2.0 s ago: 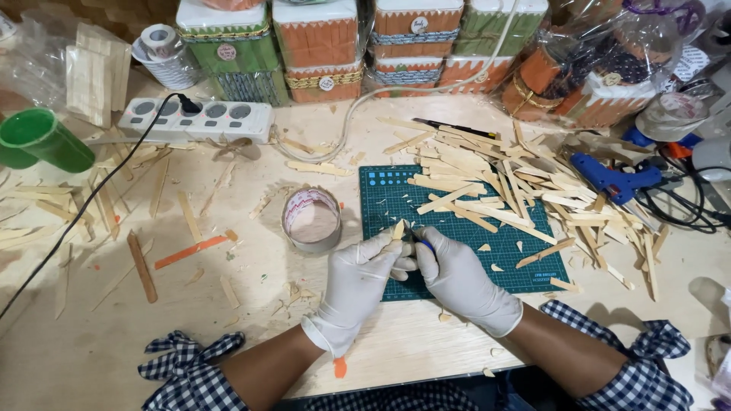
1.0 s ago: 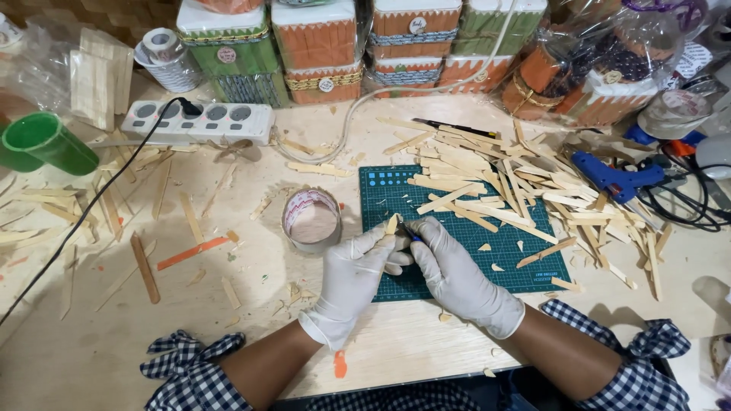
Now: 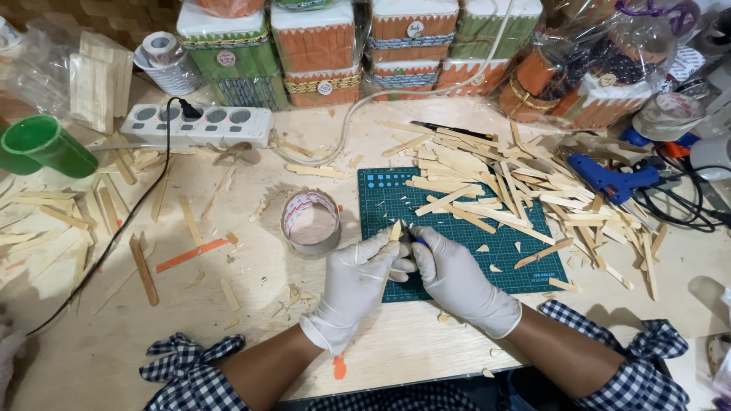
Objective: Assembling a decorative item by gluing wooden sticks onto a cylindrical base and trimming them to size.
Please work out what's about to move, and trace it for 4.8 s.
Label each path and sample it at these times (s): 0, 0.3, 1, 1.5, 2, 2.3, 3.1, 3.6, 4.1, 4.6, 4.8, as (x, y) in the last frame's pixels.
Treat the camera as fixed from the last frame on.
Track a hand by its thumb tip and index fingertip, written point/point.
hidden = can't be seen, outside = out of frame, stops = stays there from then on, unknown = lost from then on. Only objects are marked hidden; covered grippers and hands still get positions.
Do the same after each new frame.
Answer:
wooden craft stick: (388, 260) (384, 260) (418, 215) (381, 221) (383, 242) (387, 250) stops
blue-handled cutting pliers: (418, 241) (432, 214) (484, 187) (455, 211) (440, 203) (433, 216) (422, 237) stops
left hand: (404, 247)/(403, 230) (395, 243)/(400, 230) (372, 216)/(403, 215) (371, 215)/(386, 204) (379, 227)/(395, 223) (389, 236)/(403, 225) (385, 238)/(397, 231) (389, 239)/(395, 222) (393, 240)/(396, 220) stops
right hand: (420, 242)/(409, 238) (434, 217)/(419, 227) (453, 197)/(461, 186) (455, 202)/(427, 202) (448, 203)/(421, 199) (431, 222)/(420, 216) (422, 240)/(409, 229) (421, 242)/(407, 230) stops

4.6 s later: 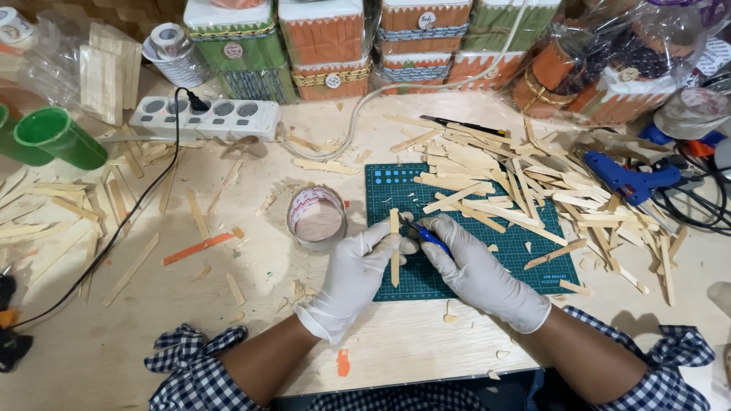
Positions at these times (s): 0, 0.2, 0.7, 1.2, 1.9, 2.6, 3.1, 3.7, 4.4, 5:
wooden craft stick: (395, 248) (394, 248) (396, 251) (398, 252) (401, 257) (397, 253) (397, 253) (400, 257) (393, 240) (412, 254)
blue-handled cutting pliers: (427, 236) (426, 236) (426, 237) (429, 238) (431, 241) (425, 235) (425, 237) (426, 238) (450, 209) (454, 214)
left hand: (401, 239)/(402, 218) (403, 238)/(405, 218) (411, 240)/(410, 222) (407, 242)/(408, 225) (411, 248)/(409, 231) (404, 242)/(406, 224) (402, 243)/(404, 223) (412, 249)/(411, 228) (394, 235)/(409, 231) (408, 244)/(432, 263)
right hand: (423, 241)/(416, 230) (424, 240)/(415, 230) (428, 237)/(415, 238) (427, 240)/(420, 240) (423, 241)/(418, 241) (425, 235)/(415, 235) (420, 240)/(415, 226) (422, 242)/(415, 232) (445, 203)/(431, 219) (423, 234)/(425, 217)

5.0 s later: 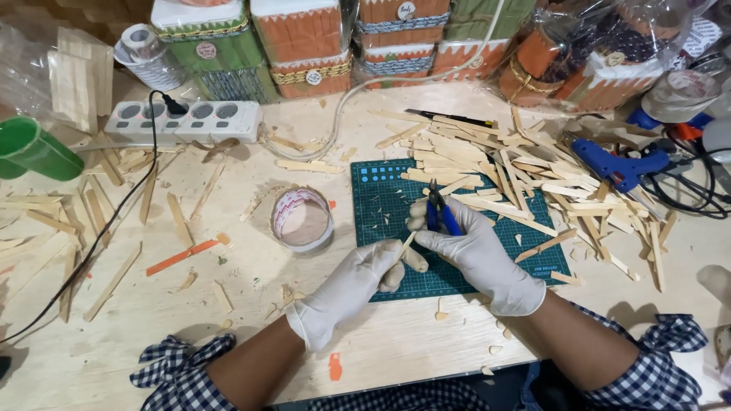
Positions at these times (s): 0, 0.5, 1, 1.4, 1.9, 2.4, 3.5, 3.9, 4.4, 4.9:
wooden craft stick: (399, 255) (371, 235) (370, 239) (371, 243) (373, 244) (374, 246) (376, 252) (371, 246) stops
blue-handled cutting pliers: (440, 211) (432, 211) (408, 229) (407, 232) (406, 233) (408, 235) (412, 235) (405, 230) stops
left hand: (394, 245)/(419, 262) (385, 227)/(390, 217) (389, 225)/(385, 214) (386, 224)/(384, 215) (388, 225)/(385, 215) (387, 226)/(387, 216) (387, 231)/(390, 223) (385, 225)/(382, 211) stops
right hand: (410, 233)/(411, 215) (427, 219)/(423, 208) (412, 234)/(400, 231) (409, 237)/(400, 232) (407, 239)/(398, 229) (404, 238)/(397, 229) (409, 236)/(406, 236) (405, 233)/(395, 235) (405, 233)/(396, 226) (406, 237)/(398, 226)

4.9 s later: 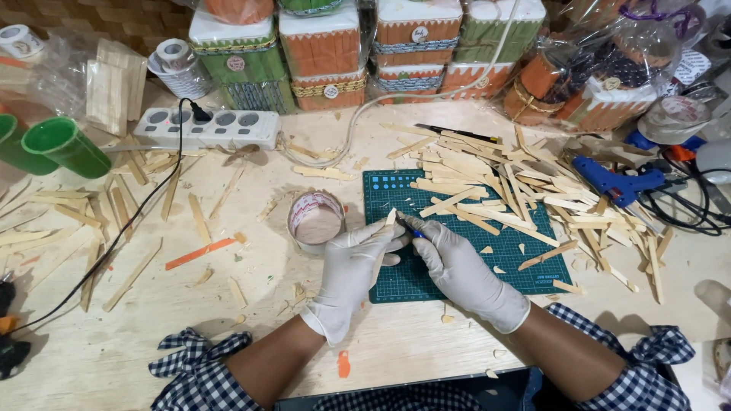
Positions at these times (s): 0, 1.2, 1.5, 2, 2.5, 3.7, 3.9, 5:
wooden craft stick: (383, 247) (387, 254) (385, 250) (385, 251) (388, 252) (377, 214) (385, 216) (382, 200)
blue-handled cutting pliers: (416, 234) (422, 240) (417, 237) (417, 236) (421, 241) (458, 199) (456, 204) (446, 211)
left hand: (396, 227)/(396, 217) (405, 231)/(403, 221) (404, 233)/(399, 219) (401, 234)/(399, 222) (405, 234)/(404, 222) (364, 208)/(360, 203) (371, 211)/(366, 204) (365, 217)/(366, 217)
right hand: (417, 239)/(409, 230) (418, 241)/(414, 237) (416, 239)/(406, 236) (418, 239)/(409, 234) (418, 243)/(411, 236) (447, 209)/(450, 200) (431, 228)/(433, 199) (447, 216)/(439, 208)

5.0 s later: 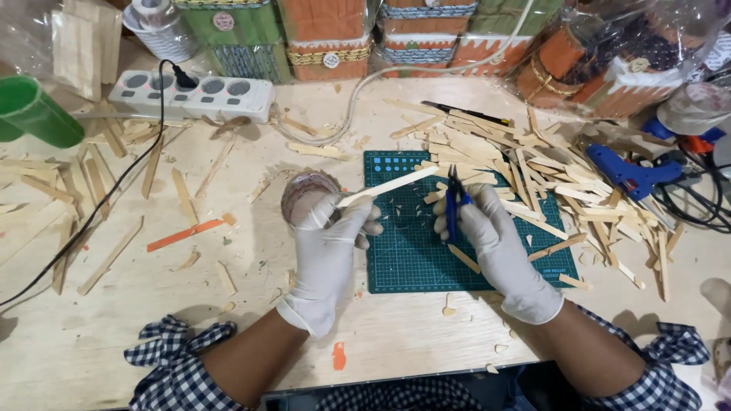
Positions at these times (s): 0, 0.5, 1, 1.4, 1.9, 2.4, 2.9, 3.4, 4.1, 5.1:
wooden craft stick: (387, 186) (403, 201) (409, 206) (408, 205) (408, 210) stops
blue-handled cutting pliers: (456, 200) (431, 232) (432, 233) (437, 236) (436, 239) (433, 239) (432, 240) (431, 241) (431, 243) (423, 236)
left hand: (367, 203)/(369, 204) (384, 213)/(383, 220) (392, 218)/(388, 232) (394, 215)/(389, 237) (403, 224)/(402, 218) (395, 221)/(398, 210) (398, 224)/(407, 216) (397, 224)/(406, 218) (397, 223)/(408, 226) (393, 225)/(403, 229)
right hand: (457, 206)/(447, 197) (432, 235)/(415, 226) (429, 235)/(416, 226) (430, 237)/(419, 226) (428, 242)/(418, 230) (425, 242)/(413, 224) (429, 248)/(414, 244) (427, 250)/(416, 241) (426, 251)/(417, 243) (422, 238)/(407, 238)

